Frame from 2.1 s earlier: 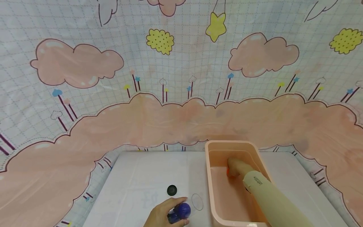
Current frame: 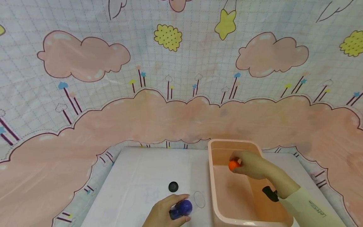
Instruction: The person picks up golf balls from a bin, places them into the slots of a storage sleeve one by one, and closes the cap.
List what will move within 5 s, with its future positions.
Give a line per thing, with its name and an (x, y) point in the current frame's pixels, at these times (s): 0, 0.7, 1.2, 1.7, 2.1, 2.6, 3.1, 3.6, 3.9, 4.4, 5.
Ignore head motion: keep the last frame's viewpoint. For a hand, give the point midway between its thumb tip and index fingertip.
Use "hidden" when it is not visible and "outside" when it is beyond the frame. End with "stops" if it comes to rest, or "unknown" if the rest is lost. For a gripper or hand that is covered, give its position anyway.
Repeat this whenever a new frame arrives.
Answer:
orange golf ball: (234, 165) (230, 178) (222, 188) (216, 194) (210, 198) (209, 198) (206, 200) (199, 205) (195, 206) (193, 205) (184, 206)
clear storage sleeve with blue golf balls: (184, 207) (184, 208) (185, 208) (185, 209) (185, 209) (185, 207) (186, 208) (182, 212) (182, 212) (183, 210) (177, 211)
left hand: (187, 206) (187, 207) (187, 207) (188, 207) (189, 207) (189, 205) (189, 207) (186, 210) (185, 210) (186, 209) (178, 209)
right hand: (227, 167) (222, 179) (215, 189) (210, 194) (204, 198) (204, 197) (200, 200) (193, 204) (191, 204) (192, 203) (188, 202)

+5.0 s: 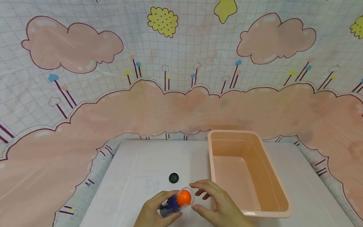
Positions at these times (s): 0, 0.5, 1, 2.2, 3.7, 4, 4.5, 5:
orange golf ball: (184, 198) (170, 196) (164, 194) (164, 194) (166, 196) (167, 194) (166, 195) (163, 195)
clear storage sleeve with blue golf balls: (176, 203) (164, 202) (158, 200) (159, 201) (160, 203) (161, 201) (160, 202) (158, 202)
round black cap: (174, 178) (174, 178) (174, 178) (174, 178) (176, 182) (178, 181) (179, 180) (179, 186)
left hand: (178, 201) (166, 200) (160, 198) (160, 199) (161, 201) (162, 200) (161, 200) (159, 201)
right hand: (187, 195) (176, 195) (174, 186) (171, 178) (171, 180) (171, 177) (171, 178) (174, 181)

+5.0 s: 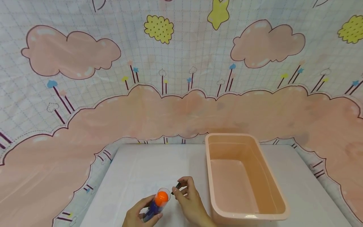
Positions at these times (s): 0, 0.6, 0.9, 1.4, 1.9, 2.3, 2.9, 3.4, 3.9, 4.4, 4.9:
orange golf ball: (162, 198) (163, 196) (164, 196) (163, 197) (164, 196) (165, 195) (165, 194) (166, 191) (168, 190) (170, 192) (170, 193)
clear storage sleeve with blue golf balls: (156, 205) (158, 203) (159, 202) (160, 202) (161, 201) (162, 200) (162, 200) (163, 197) (166, 196) (167, 198) (168, 199)
round black cap: (177, 188) (174, 186) (172, 189) (170, 190) (170, 189) (170, 188) (170, 187) (171, 184) (174, 182) (176, 183) (176, 185)
left hand: (157, 204) (159, 200) (160, 201) (162, 201) (163, 200) (164, 198) (164, 198) (164, 195) (167, 195) stops
right hand: (172, 184) (172, 187) (167, 188) (165, 191) (166, 190) (166, 188) (167, 187) (167, 184) (169, 183) (169, 185) (169, 186)

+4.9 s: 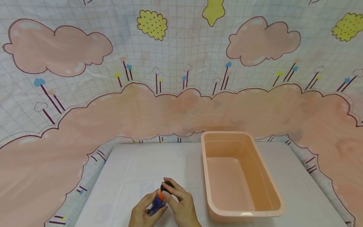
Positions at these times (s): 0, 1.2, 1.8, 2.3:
orange golf ball: (161, 195) (163, 179) (167, 173) (169, 173)
clear storage sleeve with blue golf balls: (159, 201) (164, 183) (168, 176) (170, 176)
round black cap: (167, 187) (163, 172) (167, 166) (168, 166)
left hand: (160, 197) (163, 180) (167, 173) (168, 173)
right hand: (160, 187) (164, 183) (169, 177) (170, 178)

